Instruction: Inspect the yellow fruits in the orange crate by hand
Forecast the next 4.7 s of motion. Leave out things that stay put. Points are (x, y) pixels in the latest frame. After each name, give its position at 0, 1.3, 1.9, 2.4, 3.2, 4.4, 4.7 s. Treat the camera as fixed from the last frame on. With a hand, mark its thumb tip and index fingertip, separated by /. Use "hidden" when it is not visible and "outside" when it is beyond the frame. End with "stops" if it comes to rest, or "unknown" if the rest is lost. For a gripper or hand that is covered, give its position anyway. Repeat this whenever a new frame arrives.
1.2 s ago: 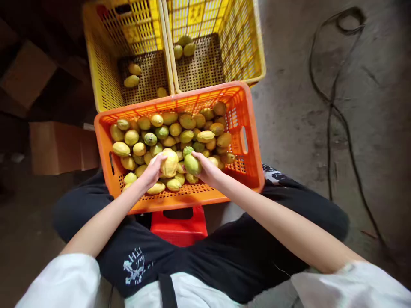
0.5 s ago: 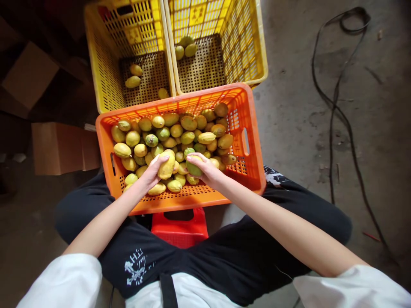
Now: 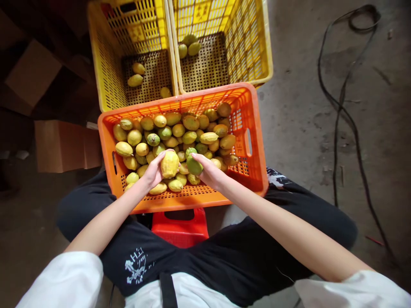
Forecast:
yellow lemon: (170, 164) (168, 165) (167, 165) (167, 165) (172, 152) (166, 154) (168, 157)
green lemon: (194, 164) (197, 168) (198, 165) (200, 165) (199, 152) (200, 150) (201, 153)
left hand: (168, 149)/(174, 149) (171, 153)/(171, 155) (167, 153)/(172, 156) (165, 150)/(175, 153) (167, 137)/(179, 137) (167, 142)/(174, 143) (168, 142)/(175, 142)
right hand: (187, 153)/(191, 156) (190, 152)/(191, 158) (197, 150)/(192, 157) (196, 148)/(194, 156) (198, 137)/(198, 138) (198, 134)/(197, 139) (194, 138)/(202, 140)

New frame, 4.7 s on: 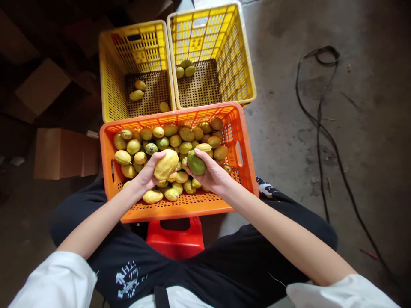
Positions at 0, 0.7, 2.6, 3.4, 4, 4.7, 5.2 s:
left hand: (165, 152)/(172, 152) (174, 156)/(172, 153) (165, 154)/(174, 157) (174, 158)/(173, 157) (164, 154)/(174, 153) (167, 154)/(177, 154) (166, 150)/(174, 152)
right hand: (189, 149)/(197, 151) (185, 154)/(190, 156) (190, 153)/(190, 156) (190, 152)/(186, 157) stops

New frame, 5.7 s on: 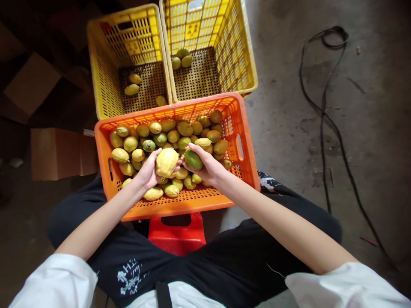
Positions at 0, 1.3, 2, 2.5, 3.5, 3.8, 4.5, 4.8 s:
left hand: (162, 149)/(174, 148) (166, 148)/(175, 147) (171, 150)/(169, 152) stops

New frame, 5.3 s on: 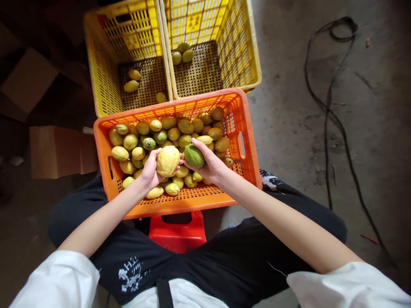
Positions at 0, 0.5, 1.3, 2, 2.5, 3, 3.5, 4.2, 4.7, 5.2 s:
left hand: (161, 149)/(174, 143) (160, 145)/(174, 145) (159, 145)/(168, 143) (160, 146)/(169, 140) (164, 145)/(169, 146) (160, 147)/(175, 146) (161, 145)/(172, 149) (159, 148)/(169, 143) (157, 141)/(170, 146) (165, 148)/(171, 147)
right hand: (186, 137)/(190, 144) (184, 146)/(191, 143) (189, 136)/(191, 141) (190, 135)/(189, 145) (185, 141)/(186, 145) (192, 141)/(185, 145) (191, 135)/(187, 141) (182, 141)/(184, 147) (193, 142)/(183, 146) (181, 145)/(187, 146)

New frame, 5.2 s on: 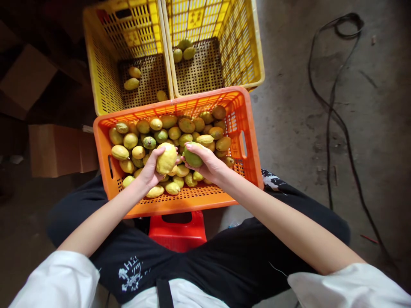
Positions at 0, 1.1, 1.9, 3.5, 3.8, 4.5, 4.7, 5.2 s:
left hand: (166, 147)/(172, 146) (157, 143)/(172, 144) (163, 146)/(172, 144) (166, 143)/(168, 148) (163, 144)/(167, 147) (166, 142)/(170, 149) (172, 146)/(168, 149) (168, 141)/(173, 143)
right hand: (182, 144)/(188, 145) (194, 141)/(189, 142) (189, 137)/(193, 144) (192, 139)/(190, 143) (193, 138)/(190, 140) (184, 136)/(191, 145) (180, 144)/(191, 146) unknown

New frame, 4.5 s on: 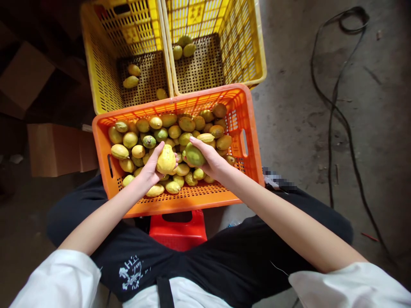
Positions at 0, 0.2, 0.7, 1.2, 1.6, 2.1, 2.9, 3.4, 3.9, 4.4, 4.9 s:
left hand: (165, 141)/(170, 148) (172, 145)/(168, 148) (168, 140)/(173, 142) (167, 140)/(165, 144) (164, 139)/(176, 142) (162, 137)/(176, 141) (167, 138)/(167, 144) (169, 142)/(175, 142) (163, 142)/(174, 144) (172, 145)/(172, 148) (164, 143)/(174, 144)
right hand: (184, 135)/(191, 144) (180, 143)/(191, 145) unknown

